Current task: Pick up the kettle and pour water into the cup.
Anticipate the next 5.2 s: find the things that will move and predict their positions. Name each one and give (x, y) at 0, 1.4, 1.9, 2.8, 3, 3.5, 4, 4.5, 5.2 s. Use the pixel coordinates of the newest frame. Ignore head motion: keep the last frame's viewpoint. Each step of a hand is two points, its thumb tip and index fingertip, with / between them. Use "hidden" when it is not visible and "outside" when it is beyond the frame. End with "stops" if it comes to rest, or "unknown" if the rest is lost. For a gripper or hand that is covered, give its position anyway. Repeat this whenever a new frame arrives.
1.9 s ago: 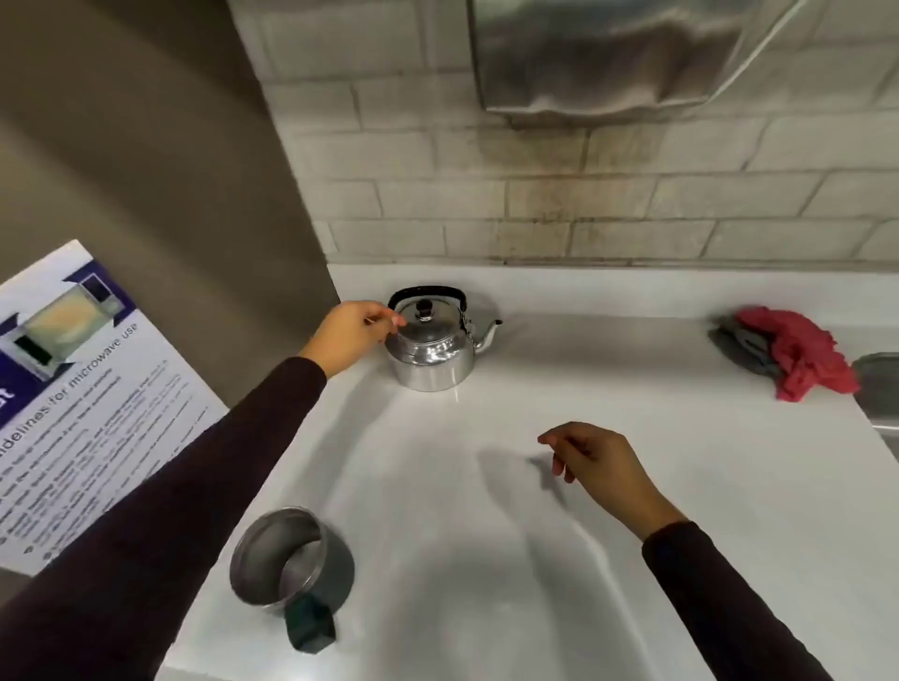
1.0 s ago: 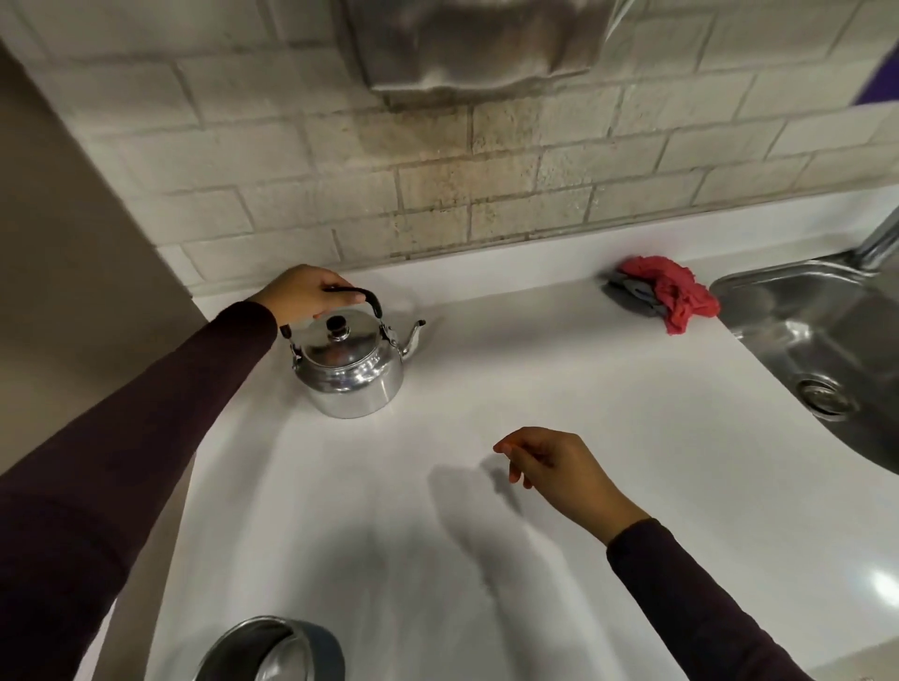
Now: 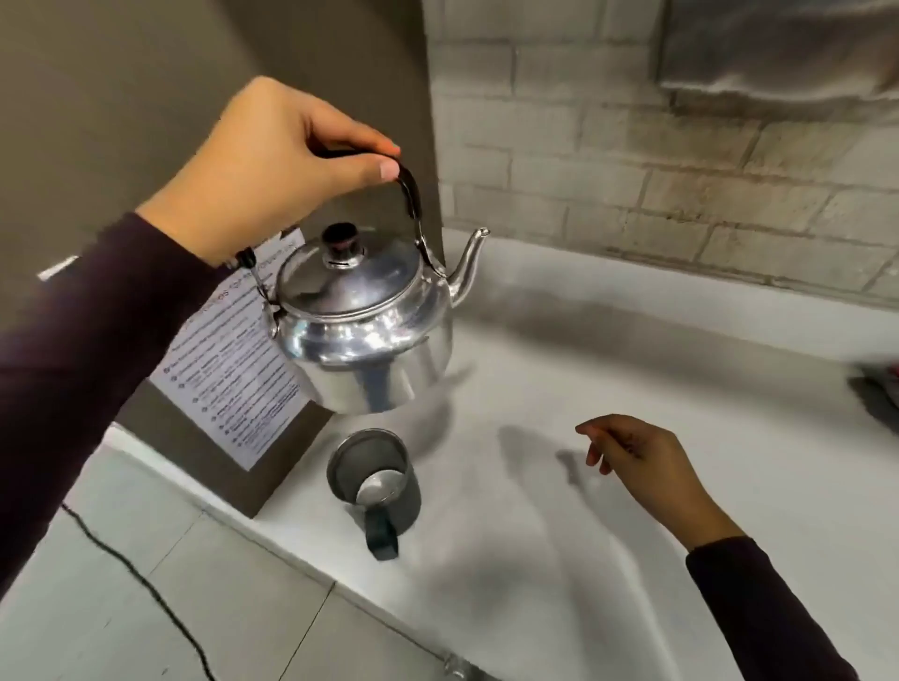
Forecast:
silver kettle with black handle: (362, 323) (167, 629) (176, 610) (150, 623) (142, 632) (119, 650) (91, 677) outside (153, 640)
left hand: (404, 161)/(407, 141) (249, 455)/(257, 435) (262, 444)/(269, 426) (244, 454)/(258, 433) (241, 457)/(253, 438) (227, 463)/(242, 442) (207, 479)/(221, 464) (205, 481)/(218, 467) (192, 469)/(201, 447)
right hand: (592, 434)/(575, 437) (512, 451)/(499, 462) (517, 446)/(502, 455) (510, 441)/(498, 451) (510, 441)/(498, 452) (508, 442)/(494, 451) (503, 442)/(491, 452) (504, 442)/(491, 451) (512, 449)/(500, 458)

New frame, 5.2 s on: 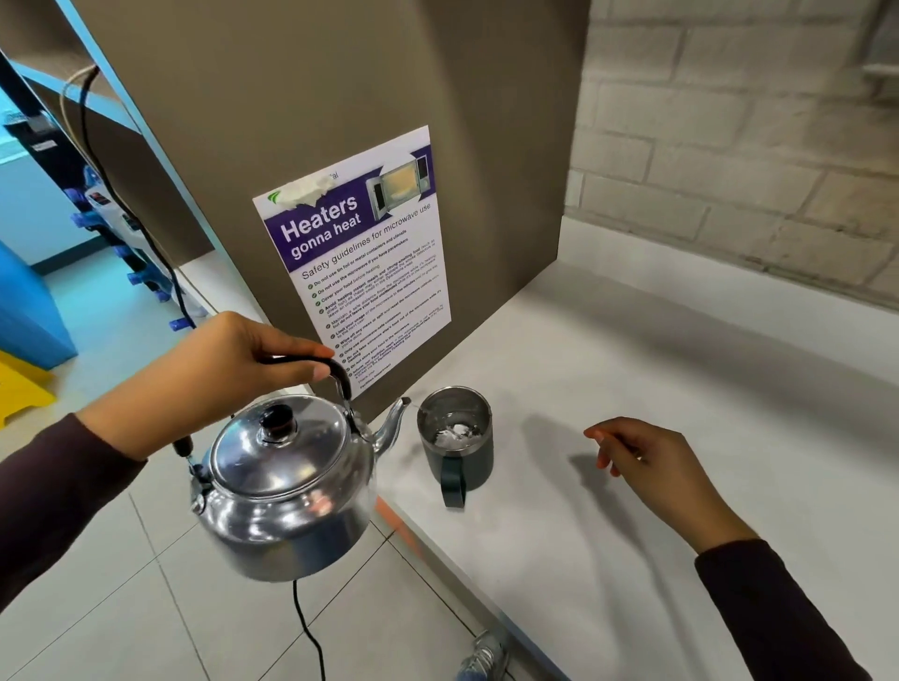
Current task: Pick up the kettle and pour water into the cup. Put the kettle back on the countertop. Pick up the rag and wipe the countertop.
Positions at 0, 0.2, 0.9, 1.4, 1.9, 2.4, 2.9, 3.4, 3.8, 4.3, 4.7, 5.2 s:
silver kettle with black handle: (285, 487) (309, 470) (429, 330) (570, 315) (619, 314) (632, 319) stops
left hand: (330, 369)/(341, 352) (337, 358)/(345, 339) (472, 213)/(480, 191) (643, 222)/(651, 213) (685, 266)/(688, 258) (699, 256)/(697, 258) (670, 274)/(660, 274) (722, 397)/(746, 411) (855, 518)/(897, 536) outside outside outside
right hand: (598, 435)/(584, 440) (602, 439)/(586, 443) (636, 436)/(619, 441) (689, 461)/(668, 462) (710, 472)/(691, 468) (705, 486)/(688, 484) (694, 493)/(676, 491) (760, 516)/(735, 506) (891, 596)/(865, 586) outside outside outside

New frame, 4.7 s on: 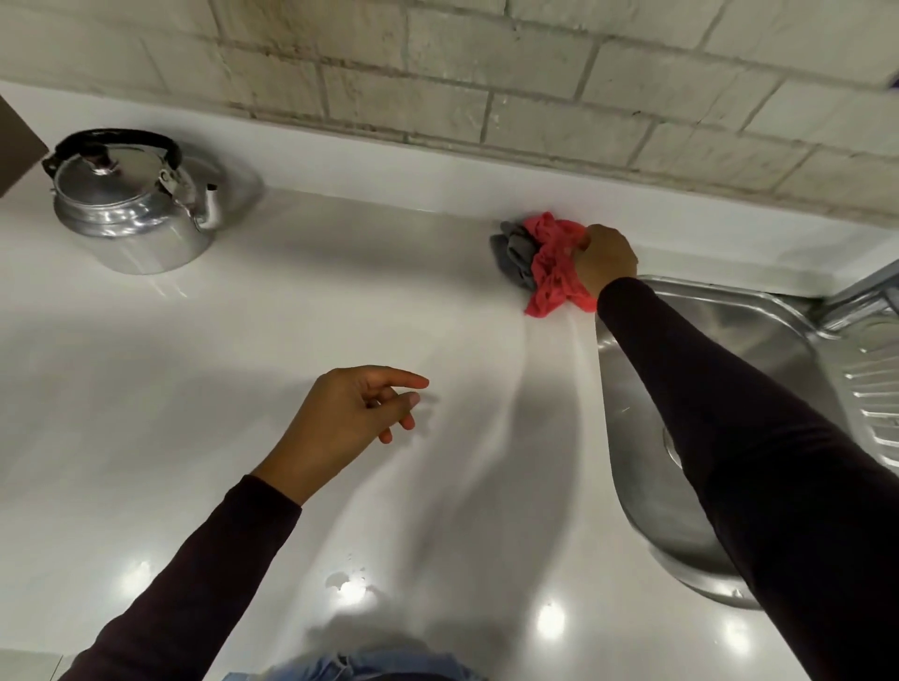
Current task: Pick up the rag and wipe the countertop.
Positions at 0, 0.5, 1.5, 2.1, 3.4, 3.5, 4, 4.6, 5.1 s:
red rag: (558, 263) (455, 299) outside outside outside outside outside outside outside
left hand: (416, 392)/(432, 382) (339, 382)/(356, 375) outside outside outside outside outside outside outside
right hand: (576, 245)/(579, 245) (566, 153)/(560, 164) (117, 432)/(183, 378) (119, 417)/(106, 383) outside outside outside outside (62, 483)/(35, 465)

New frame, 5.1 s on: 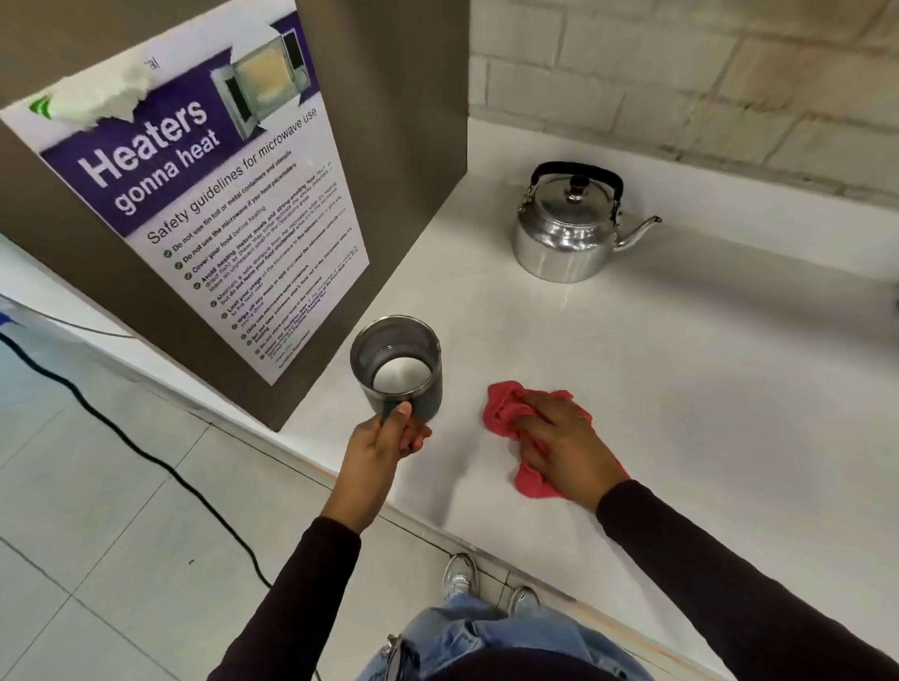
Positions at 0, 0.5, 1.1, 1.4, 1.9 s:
red rag: (535, 433) (530, 415) (537, 419) (656, 450) outside
left hand: (406, 400)/(411, 444) (411, 404)/(401, 445) (414, 390)/(425, 422) (574, 397)/(580, 434) (856, 430)/(851, 466)
right hand: (528, 445)/(511, 425) (528, 408)/(515, 386) (540, 421)/(529, 398) (660, 441)/(658, 417) outside

